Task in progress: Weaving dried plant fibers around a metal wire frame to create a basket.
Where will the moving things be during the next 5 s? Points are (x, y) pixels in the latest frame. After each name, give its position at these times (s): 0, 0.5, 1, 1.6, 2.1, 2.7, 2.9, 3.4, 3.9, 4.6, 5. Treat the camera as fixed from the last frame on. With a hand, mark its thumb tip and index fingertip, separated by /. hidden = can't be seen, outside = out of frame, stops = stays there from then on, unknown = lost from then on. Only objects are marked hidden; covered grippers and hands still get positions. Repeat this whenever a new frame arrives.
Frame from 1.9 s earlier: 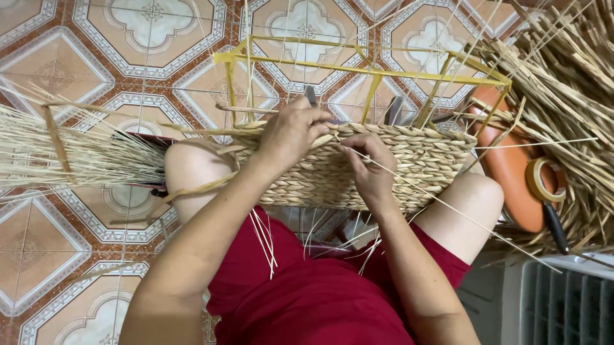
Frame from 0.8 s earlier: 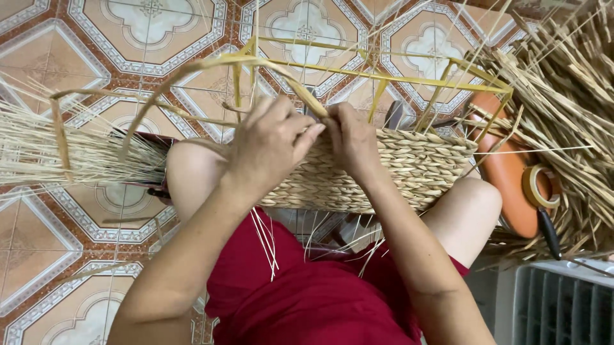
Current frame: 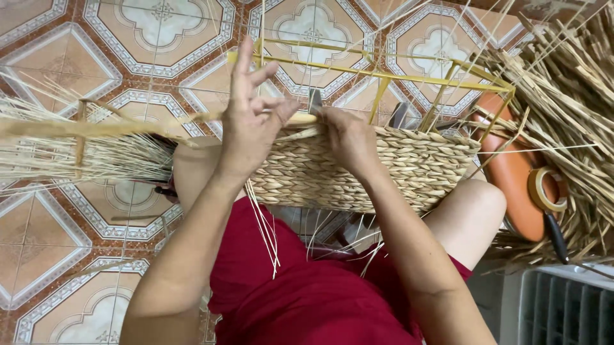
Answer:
long dried fiber strand: (144, 127) (220, 111) (223, 106) (222, 126) (217, 125) (212, 140) (224, 140) (251, 139) (182, 153) (248, 131) (194, 44)
dried fiber strand with bent tip: (129, 118) (148, 129) (161, 120) (186, 152) (225, 46) (199, 99) (178, 192) (174, 85) hidden hidden (152, 149)
left hand: (267, 92)/(250, 49) (303, 133)/(305, 122) (297, 128)/(301, 123) (309, 142)/(304, 123) (308, 121)/(300, 119) (260, 90)/(297, 106) (297, 123)/(313, 104) (231, 118)/(145, 56) (274, 131)/(266, 121) (231, 141)/(228, 124) (278, 134)/(273, 124)
right hand: (325, 119)/(319, 111) (328, 112)/(334, 106) (329, 111)/(335, 108) (349, 106)/(346, 103) (317, 116)/(324, 108) (312, 117)/(314, 111) (312, 116)/(313, 110) (312, 116)/(314, 114) (313, 114)/(320, 111) (296, 138)/(292, 123) (298, 118)/(305, 113)

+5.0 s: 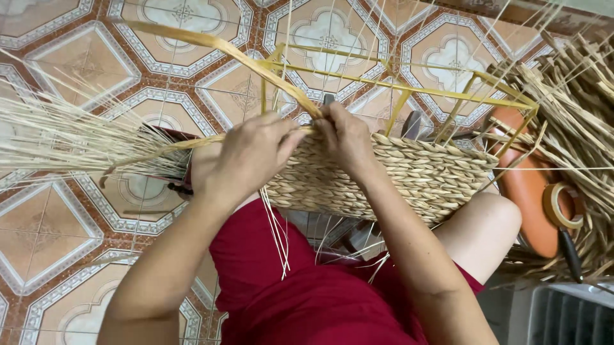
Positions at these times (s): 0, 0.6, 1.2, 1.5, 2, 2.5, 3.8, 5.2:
long dried fiber strand: (221, 45) (175, 53) (184, 116) (181, 120) (178, 112) (163, 153) hidden hidden
dried fiber strand with bent tip: (178, 146) (164, 166) (169, 170) (171, 143) (183, 128) (150, 156) (210, 41) (164, 135)
left hand: (299, 137)/(295, 126) (247, 73)/(275, 82) (294, 145)/(287, 122) (279, 126)/(280, 114) (303, 104)/(304, 105) (281, 97)/(270, 49) (272, 119)/(261, 115) (259, 127)/(254, 119)
right hand: (317, 121)/(325, 117) (318, 113)/(316, 114) (324, 109)/(327, 102) (302, 132)/(303, 116) (313, 117)/(317, 108) (299, 118)/(299, 111) (292, 115)/(298, 110) (273, 135)/(270, 119)

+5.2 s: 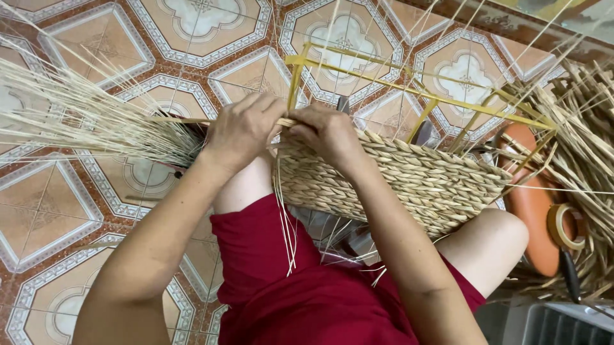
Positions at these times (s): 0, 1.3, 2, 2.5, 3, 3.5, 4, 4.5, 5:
dried fiber strand with bent tip: (187, 120) (233, 83) (241, 192) (267, 135) (212, 129) (186, 112) (173, 111) (221, 81) (236, 94)
left hand: (280, 119)/(277, 111) (283, 119)/(288, 106) (259, 96)/(268, 90) (242, 80)/(244, 80) (241, 129)/(254, 137) (276, 124)/(277, 124) (275, 112)/(275, 108) (291, 110)/(297, 106) (287, 116)/(299, 111)
right hand: (294, 129)/(292, 112) (296, 109)/(297, 104) (363, 148)/(356, 138) (376, 163)/(370, 156) (345, 135)/(341, 125) (275, 102)/(287, 98) (280, 103)/(281, 96) (307, 97)/(301, 80) (306, 96)/(330, 73)

